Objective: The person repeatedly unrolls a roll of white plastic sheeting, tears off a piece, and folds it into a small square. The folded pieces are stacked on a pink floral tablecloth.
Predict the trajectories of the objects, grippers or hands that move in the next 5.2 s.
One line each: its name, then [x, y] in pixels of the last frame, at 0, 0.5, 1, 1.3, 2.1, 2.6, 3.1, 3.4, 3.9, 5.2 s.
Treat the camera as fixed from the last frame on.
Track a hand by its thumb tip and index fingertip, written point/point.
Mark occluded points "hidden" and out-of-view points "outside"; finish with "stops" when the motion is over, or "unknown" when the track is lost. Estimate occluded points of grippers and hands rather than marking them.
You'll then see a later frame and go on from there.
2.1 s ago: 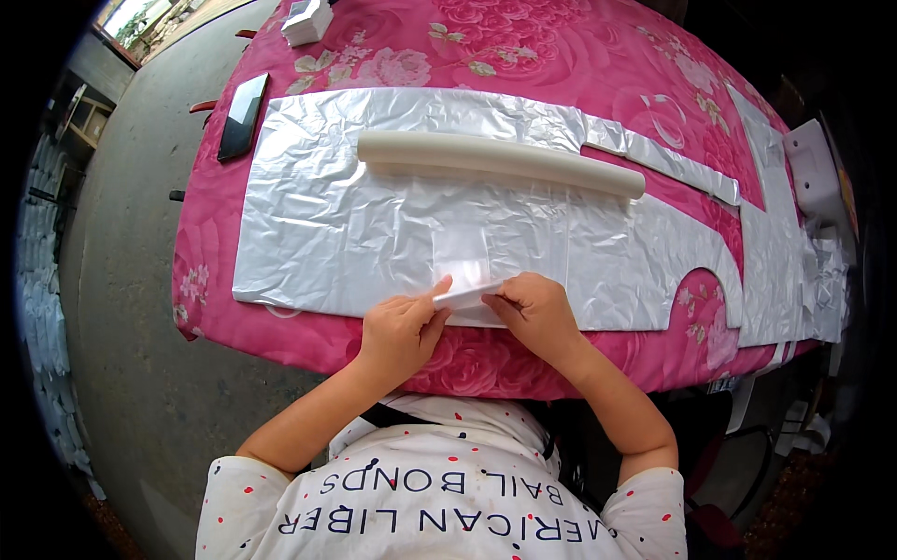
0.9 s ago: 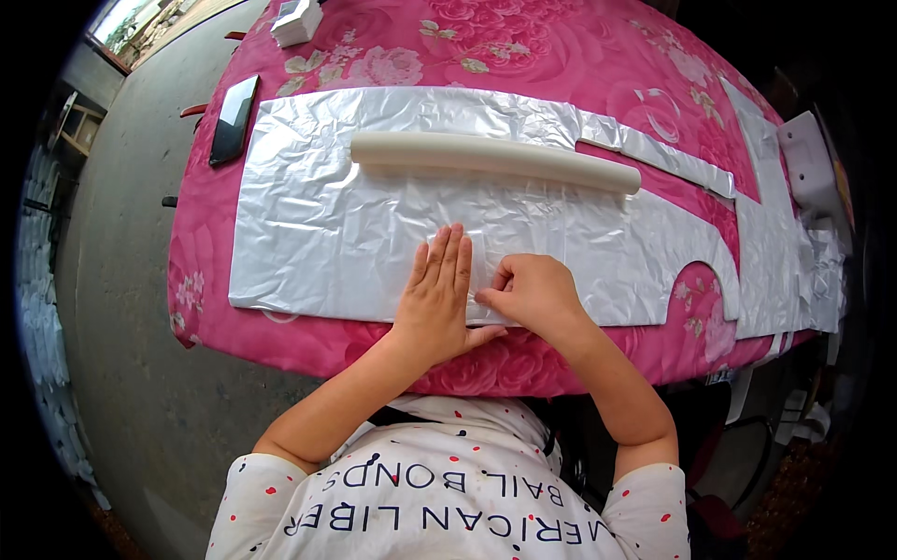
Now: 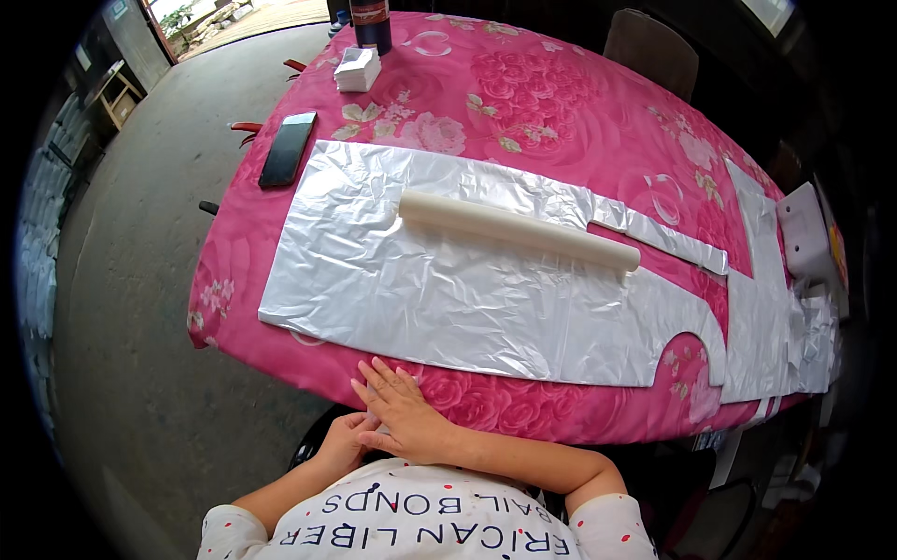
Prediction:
small folded white plastic square: [449, 321] [424, 318] [525, 150] stops
white rolling tube: [523, 228] [523, 228] [523, 228] [522, 237] [558, 306] [561, 310] [558, 310] [561, 312] [560, 318] [557, 321]
thin white plastic apron sheet: [484, 273] [484, 273] [484, 273] [484, 273] [514, 273] [521, 271] [582, 301] [470, 276] [489, 270] [498, 263]
left hand: [378, 417]/[390, 419] [383, 408]/[384, 384] [397, 414]/[407, 394] [419, 412]/[431, 389] [558, 373]/[573, 320] [557, 380]/[574, 328] [560, 346]/[557, 325] [385, 289]/[389, 281] [448, 272]/[458, 239] [540, 329]/[546, 281]
right hand: [361, 432]/[360, 375] [439, 325]/[442, 314] [535, 160]/[549, 154] [560, 265]/[569, 232] [668, 328]/[677, 308] [711, 340]/[715, 343] [545, 385]/[553, 368] [536, 414]/[562, 391] [532, 429]/[557, 410] [738, 217]/[734, 201]

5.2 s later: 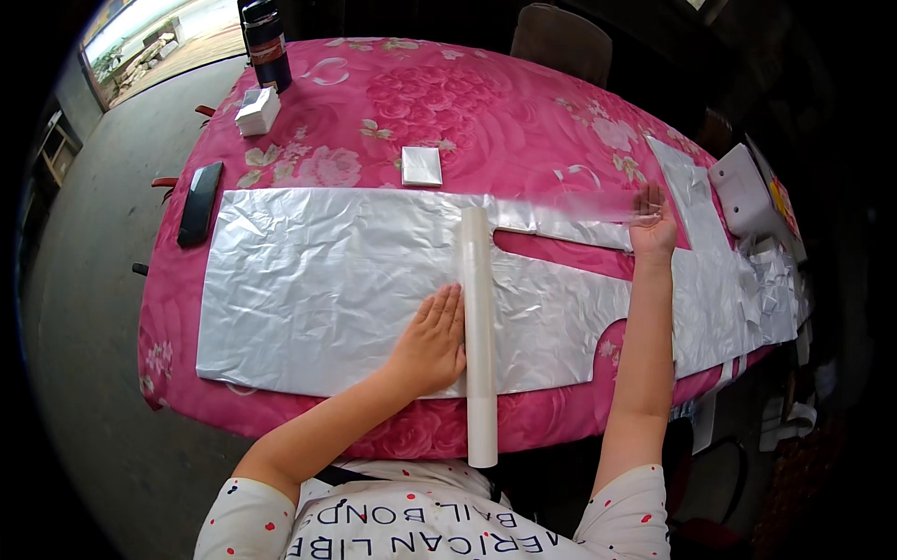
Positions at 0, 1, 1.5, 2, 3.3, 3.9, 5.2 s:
white rolling tube: [479, 333] [473, 327] [468, 327] [293, 321] [331, 272] [354, 355] [350, 454]
thin white plastic apron sheet: [406, 287] [375, 285] [392, 299] [299, 293] [347, 239] [380, 306] [496, 298]
left hand: [461, 344]/[458, 297] [425, 234]/[434, 223] [388, 209]/[414, 230] [184, 329]/[216, 331] [325, 400]/[312, 369] [327, 425]/[347, 421] [309, 504]/[316, 483]
right hand: [659, 194]/[652, 178] [438, 342]/[439, 301] [468, 361]/[464, 311] [313, 374]/[293, 337] [285, 306]/[312, 264] [357, 298]/[369, 286] [559, 229]/[564, 234]

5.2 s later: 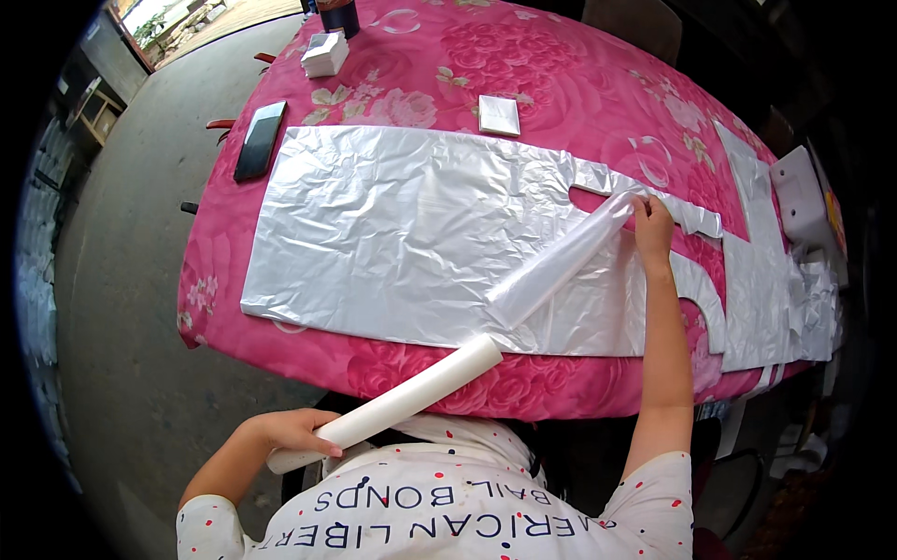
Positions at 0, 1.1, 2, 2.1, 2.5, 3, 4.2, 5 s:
white rolling tube: [395, 405] [452, 305] [514, 316] [509, 295] [517, 197] [513, 214] stops
thin white plastic apron sheet: [563, 259] [482, 249] [479, 267] [479, 266] [480, 271] [477, 277] [479, 278] [481, 306]
left hand: [343, 454]/[353, 433] [455, 403]/[474, 341] [477, 410]/[492, 349] [479, 412]/[492, 353] [475, 412]/[494, 356] [477, 409]/[494, 353] [454, 401]/[479, 358] [445, 362]/[473, 334]
right hand: [632, 197]/[636, 203] [501, 252]/[507, 205] [538, 331]/[520, 297] [530, 310]/[510, 276] [526, 216]/[516, 182] outside [515, 332]/[490, 303] [489, 325]/[474, 305]

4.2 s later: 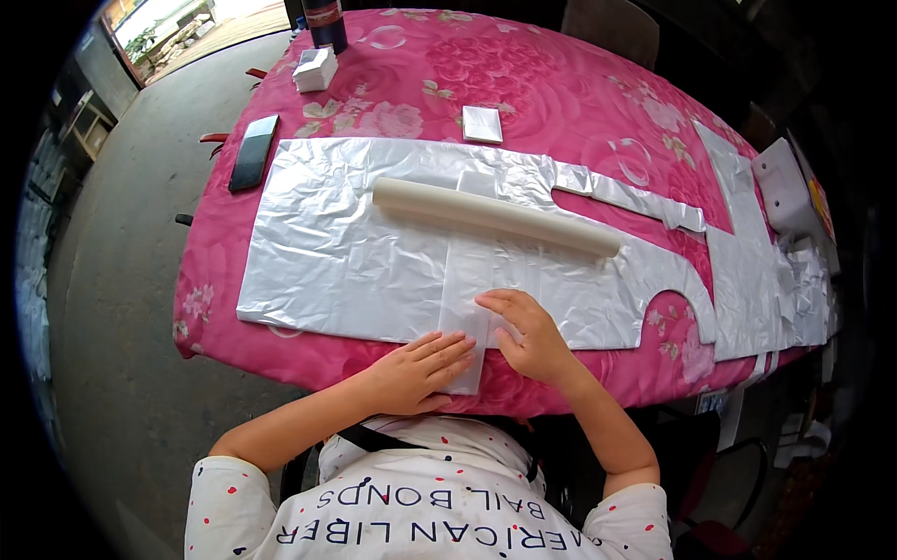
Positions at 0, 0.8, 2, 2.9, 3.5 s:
thin white plastic apron sheet: [468, 280] [470, 306] [471, 274] [477, 319] [480, 323]
left hand: [449, 401]/[471, 357] [438, 362]/[464, 332] [470, 327]/[460, 278] [450, 372]/[474, 348] [448, 364]/[475, 343]
right hand: [505, 329]/[480, 301] [480, 325]/[464, 306] [491, 301]/[494, 276] [496, 345]/[484, 333] [498, 354]/[487, 341]

